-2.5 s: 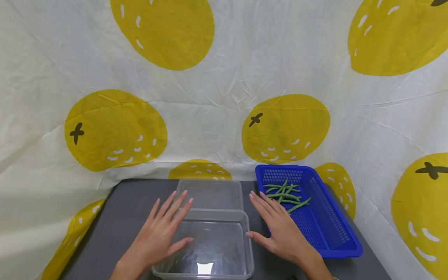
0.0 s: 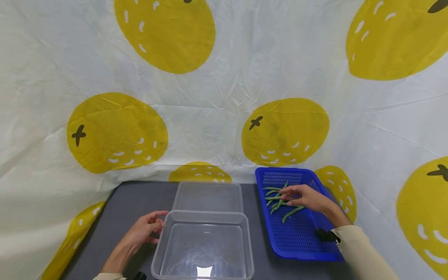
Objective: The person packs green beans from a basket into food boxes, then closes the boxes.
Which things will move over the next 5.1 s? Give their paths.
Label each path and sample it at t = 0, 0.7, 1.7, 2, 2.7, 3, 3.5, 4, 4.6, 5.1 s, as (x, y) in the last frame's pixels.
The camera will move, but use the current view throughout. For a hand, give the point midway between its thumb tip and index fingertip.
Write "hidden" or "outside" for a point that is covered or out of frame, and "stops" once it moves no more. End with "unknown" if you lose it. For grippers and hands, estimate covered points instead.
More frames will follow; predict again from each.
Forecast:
green bean: (295, 210) (295, 210) (292, 214) (290, 210) (287, 205) (284, 202) (277, 202) (266, 204) (249, 211) (235, 222)
right hand: (289, 200) (300, 212) (299, 214) (296, 211) (294, 204) (292, 203) (284, 204) (272, 207) (254, 214) (240, 225)

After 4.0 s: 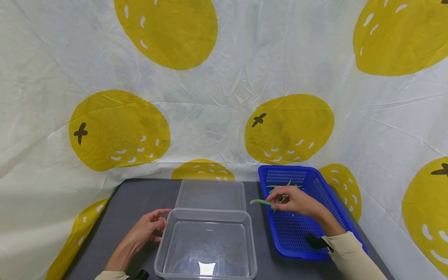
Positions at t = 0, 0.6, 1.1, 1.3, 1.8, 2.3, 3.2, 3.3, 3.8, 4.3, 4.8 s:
green bean: (270, 203) (252, 211) (238, 221) (231, 224) (225, 241) (218, 252) stops
right hand: (276, 206) (257, 213) (243, 224) (237, 227) (229, 232) (249, 214) (282, 191) (284, 191) (287, 194) (287, 198) (290, 200)

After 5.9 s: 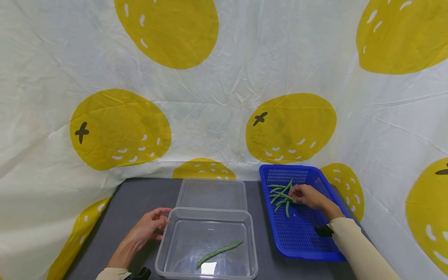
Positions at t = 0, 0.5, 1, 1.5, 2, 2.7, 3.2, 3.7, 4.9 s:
green bean: (288, 198) (287, 196) (284, 196) (266, 202) (251, 212) (227, 223) (220, 245) (217, 240) (217, 240)
right hand: (297, 200) (295, 198) (288, 197) (272, 205) (255, 214) (234, 228) (229, 225) (246, 218) (283, 198)

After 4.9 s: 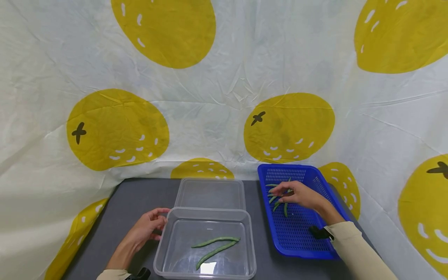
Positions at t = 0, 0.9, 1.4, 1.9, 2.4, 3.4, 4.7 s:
green bean: (286, 205) (286, 205) (286, 199) (289, 197) (289, 196) (277, 196) (245, 211)
right hand: (281, 198) (292, 199) (292, 198) (292, 199) (294, 198) (282, 199) (249, 213)

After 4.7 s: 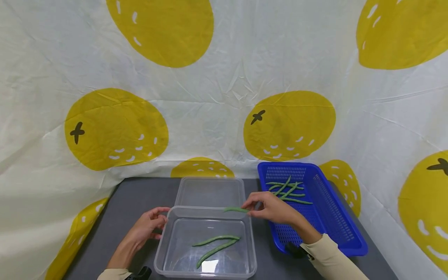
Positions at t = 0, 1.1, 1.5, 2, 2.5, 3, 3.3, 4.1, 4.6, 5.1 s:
green bean: (245, 211) (216, 257) (207, 270) stops
right hand: (249, 213) (229, 222) (243, 214) (259, 202) (274, 194) (285, 192) (288, 192) (292, 198) (294, 202) (296, 197)

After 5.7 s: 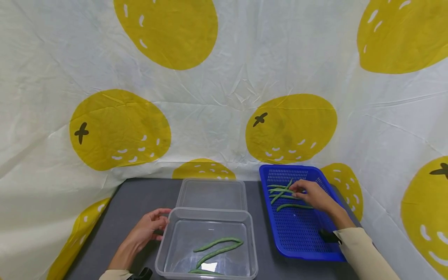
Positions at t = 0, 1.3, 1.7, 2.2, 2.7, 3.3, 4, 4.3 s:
green bean: (290, 191) (266, 200) (255, 204) (239, 212) (223, 221) (220, 234) stops
right hand: (297, 194) (272, 205) (261, 209) (247, 217) (233, 225) (252, 213) (276, 201) (283, 199)

